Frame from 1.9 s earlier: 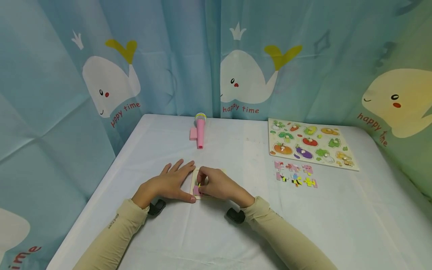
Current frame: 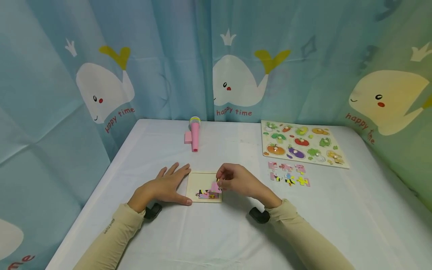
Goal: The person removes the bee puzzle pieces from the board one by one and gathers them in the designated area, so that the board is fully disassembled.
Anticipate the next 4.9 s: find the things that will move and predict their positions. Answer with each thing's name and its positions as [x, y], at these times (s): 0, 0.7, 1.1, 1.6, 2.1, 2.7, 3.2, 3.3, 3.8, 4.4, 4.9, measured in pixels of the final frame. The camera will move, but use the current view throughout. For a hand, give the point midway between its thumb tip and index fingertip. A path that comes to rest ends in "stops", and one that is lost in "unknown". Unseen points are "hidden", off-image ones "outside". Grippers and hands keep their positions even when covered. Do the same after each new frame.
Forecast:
pink corner puzzle piece: [217, 187] [236, 184] [246, 181] [262, 179] [274, 182] [277, 187] [276, 187] [276, 187] hidden hidden hidden
right hand: [226, 183] [246, 180] [255, 176] [271, 174] [282, 177] [286, 182] [285, 182] [285, 181] [271, 179] [250, 178] [235, 179]

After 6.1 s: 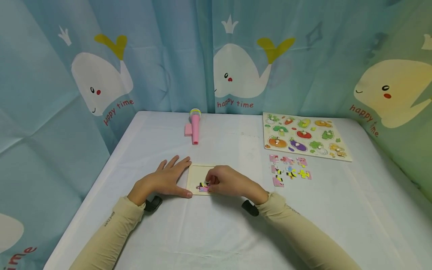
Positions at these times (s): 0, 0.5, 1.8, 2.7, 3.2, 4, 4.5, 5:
pink puzzle piece with black and yellow bee stripes: [203, 187] [202, 187] [204, 185] [229, 181] [242, 181] [261, 179] [272, 178] [283, 177]
right hand: [217, 186] [217, 188] [219, 182] [243, 179] [255, 178] [274, 177] [285, 176] [295, 174]

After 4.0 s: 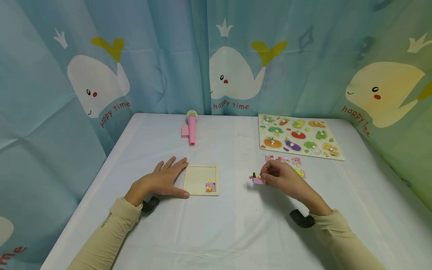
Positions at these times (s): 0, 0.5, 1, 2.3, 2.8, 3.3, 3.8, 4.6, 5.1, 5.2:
pink puzzle piece with black and yellow bee stripes: [257, 178] [267, 177] [278, 177] [289, 182] [289, 183] [287, 182] hidden hidden [289, 183] [289, 183]
right hand: [269, 176] [280, 175] [290, 174] [300, 179] [301, 179] [294, 177] [282, 176] [260, 177] [249, 177] [247, 177]

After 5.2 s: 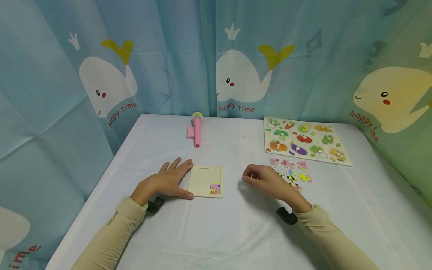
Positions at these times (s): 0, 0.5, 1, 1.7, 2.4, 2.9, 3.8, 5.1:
pink puzzle piece with orange honey pot: [215, 189] [215, 189] [215, 189] [215, 190] [215, 189] [215, 190] [215, 189] [240, 181]
right hand: [252, 180] [239, 181] [231, 182] [226, 185] [226, 189] [227, 190] [228, 187] [253, 179]

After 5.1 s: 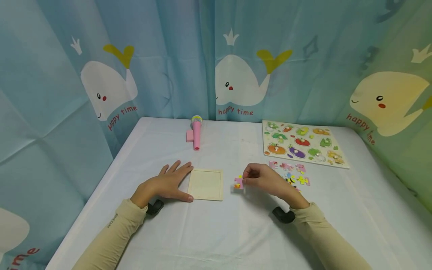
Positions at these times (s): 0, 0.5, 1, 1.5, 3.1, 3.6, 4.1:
pink puzzle piece with orange honey pot: [239, 183] [252, 180] [263, 181] [274, 182] [301, 186] [304, 189] [308, 191]
right hand: [252, 181] [264, 179] [275, 179] [285, 180] [312, 182] [317, 184] [318, 188]

